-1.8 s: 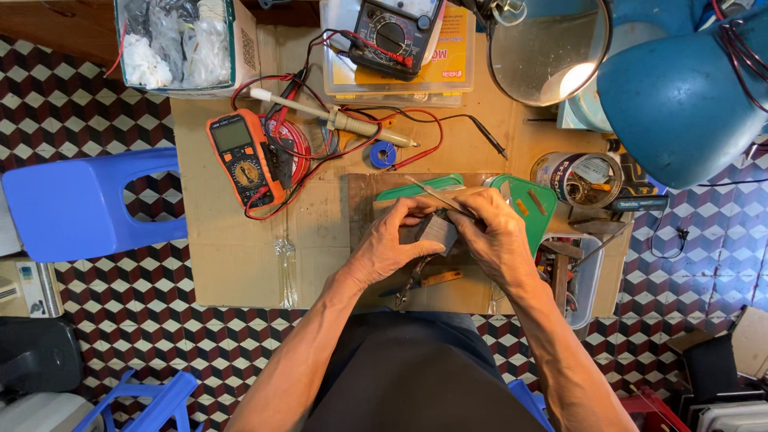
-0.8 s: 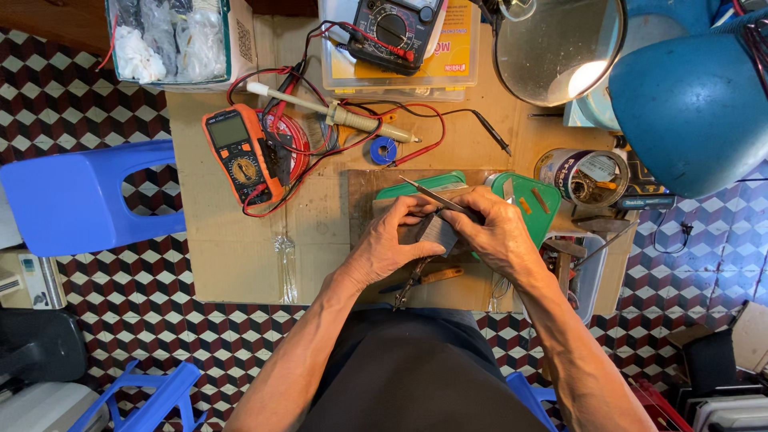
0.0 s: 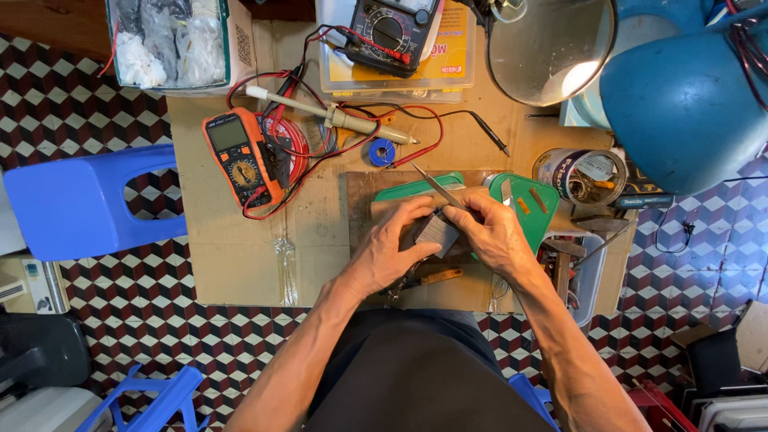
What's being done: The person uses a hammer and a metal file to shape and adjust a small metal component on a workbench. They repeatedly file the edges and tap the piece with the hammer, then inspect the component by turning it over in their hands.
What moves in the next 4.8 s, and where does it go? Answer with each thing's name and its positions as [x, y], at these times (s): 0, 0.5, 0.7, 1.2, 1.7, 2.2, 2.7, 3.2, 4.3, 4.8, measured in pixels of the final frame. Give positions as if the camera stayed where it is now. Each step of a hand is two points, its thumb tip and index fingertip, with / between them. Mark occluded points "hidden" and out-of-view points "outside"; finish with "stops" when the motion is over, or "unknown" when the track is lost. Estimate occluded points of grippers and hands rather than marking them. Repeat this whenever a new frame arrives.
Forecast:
flat metal file: [444, 192] [458, 203] [457, 204] [455, 205] [451, 206] [450, 204] [451, 204] [466, 209] [474, 201] [474, 200]
left hand: [439, 249]/[428, 198] [448, 250]/[442, 210] [452, 250]/[441, 209] [454, 252]/[444, 208] [451, 252]/[443, 205] [451, 251]/[443, 203] [450, 252]/[441, 205] stops
right hand: [449, 210]/[449, 210] [477, 225]/[465, 210] [474, 227]/[463, 210] [469, 228]/[460, 212] [467, 226]/[457, 214] [465, 223]/[454, 210] [463, 223]/[453, 211] [454, 228]/[457, 213] [462, 222]/[454, 218] [466, 218]/[454, 222]

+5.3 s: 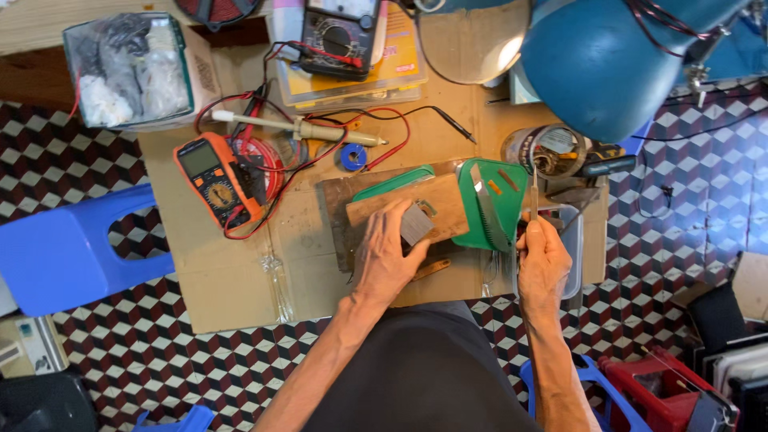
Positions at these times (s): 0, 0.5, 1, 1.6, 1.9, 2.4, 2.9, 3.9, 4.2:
small metal transformer with wires: [416, 222] [444, 222] [488, 197] [491, 162] [488, 160] [483, 158] [482, 165] [479, 182] [479, 185]
flat metal file: [534, 202] [503, 209] [496, 182] stops
left hand: [425, 241]/[407, 197] [447, 255]/[436, 206] [460, 223]/[479, 171] [471, 175]/[480, 134] [465, 168]/[475, 126] [468, 173]/[481, 128] [526, 247]/[516, 219] [494, 199]/[479, 141] [490, 201]/[481, 148]
right hand: [534, 221]/[520, 218] [516, 226]/[523, 212] [485, 229]/[511, 164] [481, 184]/[512, 142] [483, 177]/[507, 147] [484, 176]/[498, 145] [507, 162]/[498, 138] [499, 171]/[478, 162] [497, 172]/[470, 164]

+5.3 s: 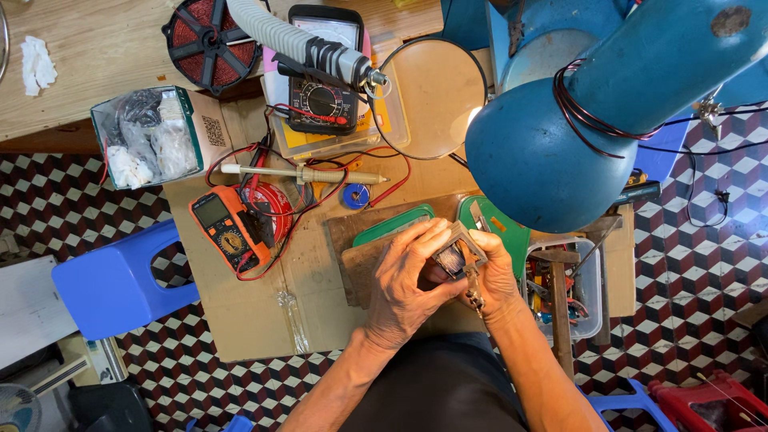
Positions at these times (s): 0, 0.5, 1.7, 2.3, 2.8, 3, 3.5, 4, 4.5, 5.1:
small metal transformer with wires: [456, 254] [448, 253] [446, 256] [443, 253] [446, 256] [448, 259] [455, 263] [453, 266] [442, 262] [416, 281]
left hand: [466, 282]/[445, 231] [463, 283]/[435, 232] [469, 284]/[436, 233] [466, 280]/[431, 237] [470, 286]/[433, 237] [470, 284]/[433, 237] [474, 291]/[441, 242] [471, 291]/[440, 245] [446, 295]/[415, 248] [407, 319]/[381, 273]
right hand: [476, 230]/[451, 232] [468, 230]/[442, 232] [464, 231]/[445, 228] [457, 228]/[442, 227] [462, 229]/[444, 235] [464, 231]/[445, 238] [468, 234]/[445, 242] [463, 234]/[447, 246] [461, 248]/[444, 236] [414, 282]/[430, 249]

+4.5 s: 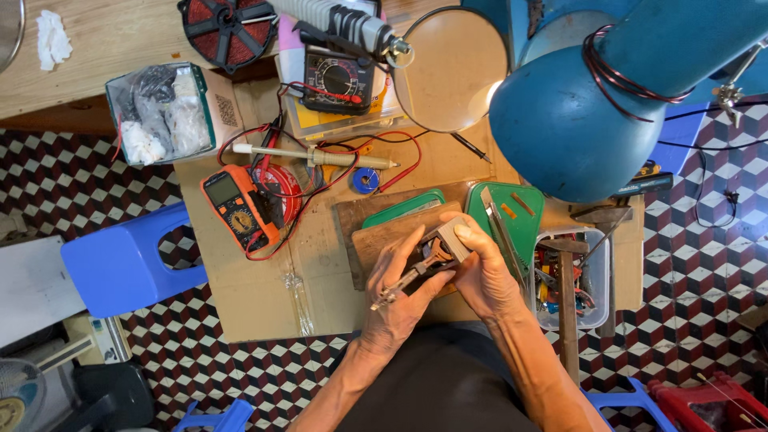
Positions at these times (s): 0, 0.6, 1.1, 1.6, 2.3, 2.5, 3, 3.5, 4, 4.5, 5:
small metal transformer with wires: [445, 245] [418, 265] [412, 259] [421, 255] stops
wooden-handled hammer: [565, 280] [565, 280] [565, 280] [573, 267] [496, 261] [478, 262] [473, 263] stops
left hand: [449, 277]/[419, 230] [408, 301]/[384, 254] [412, 275]/[401, 250] [425, 270]/[414, 237] stops
right hand: [464, 230]/[447, 220] [416, 266]/[433, 234] [526, 267]/[535, 259] [559, 263]/[578, 256] [489, 258]/[488, 235] [470, 254]/[463, 231] [466, 253]/[457, 237] stops

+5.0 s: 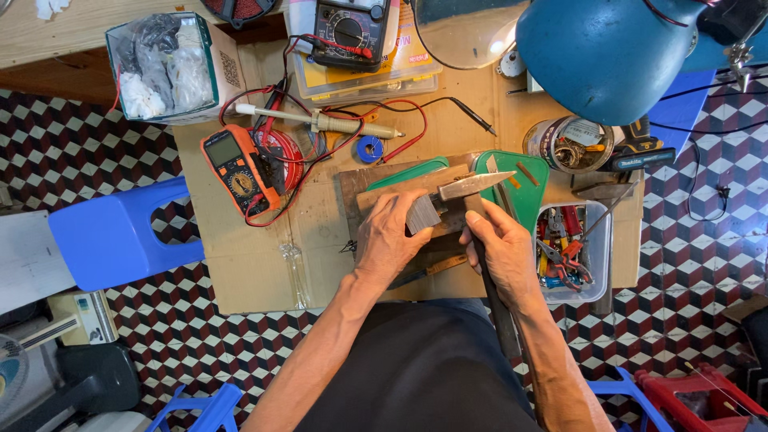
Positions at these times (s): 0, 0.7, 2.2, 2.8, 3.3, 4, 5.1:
flat metal file: [508, 214] [508, 214] [508, 214] [508, 214] [508, 214] [505, 197] [355, 163]
wooden-handled hammer: [478, 222] [479, 224] [526, 231] [590, 265] [570, 257] [585, 249] [585, 249]
left hand: [429, 231]/[422, 193] [428, 231]/[421, 195] [429, 228]/[416, 194] [437, 229]/[417, 193] [432, 230]/[415, 188] [435, 219]/[419, 179] [346, 144]/[360, 143]
right hand: [473, 216]/[462, 202] [473, 218]/[461, 211] [519, 227]/[521, 207] [578, 267]/[601, 264] [545, 251]/[561, 243] [515, 237]/[511, 225] [448, 190]/[447, 182]

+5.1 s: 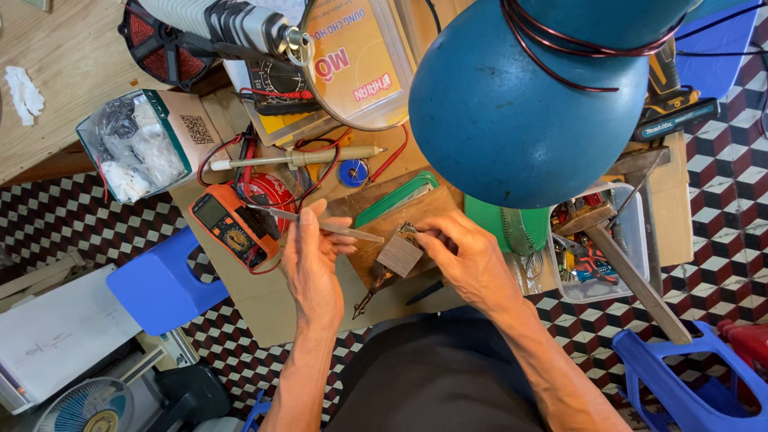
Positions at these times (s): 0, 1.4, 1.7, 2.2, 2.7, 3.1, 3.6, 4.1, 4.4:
flat metal file: [324, 224] [347, 216] [339, 216] [341, 253] [352, 264] [371, 254] [382, 255] [384, 259] [385, 264]
wooden-handled hammer: [613, 253] [613, 253] [613, 253] [611, 254] [574, 307] [506, 279] [483, 263] [471, 261] [480, 245]
left hand: [303, 218]/[324, 203] [369, 217]/[362, 204] [355, 218]/[363, 200] [380, 259]/[372, 248] [381, 260]/[375, 251] [395, 254]/[391, 244] [402, 255]/[396, 245] [404, 256]/[396, 251] [403, 260]/[397, 254]
right hand: [424, 240]/[424, 227] [434, 243]/[436, 238] [569, 260]/[575, 252] [598, 258]/[616, 235] [554, 308]/[543, 285] [488, 284]/[479, 268] [466, 268]/[455, 244] [461, 259]/[444, 241] [470, 243]/[456, 218]

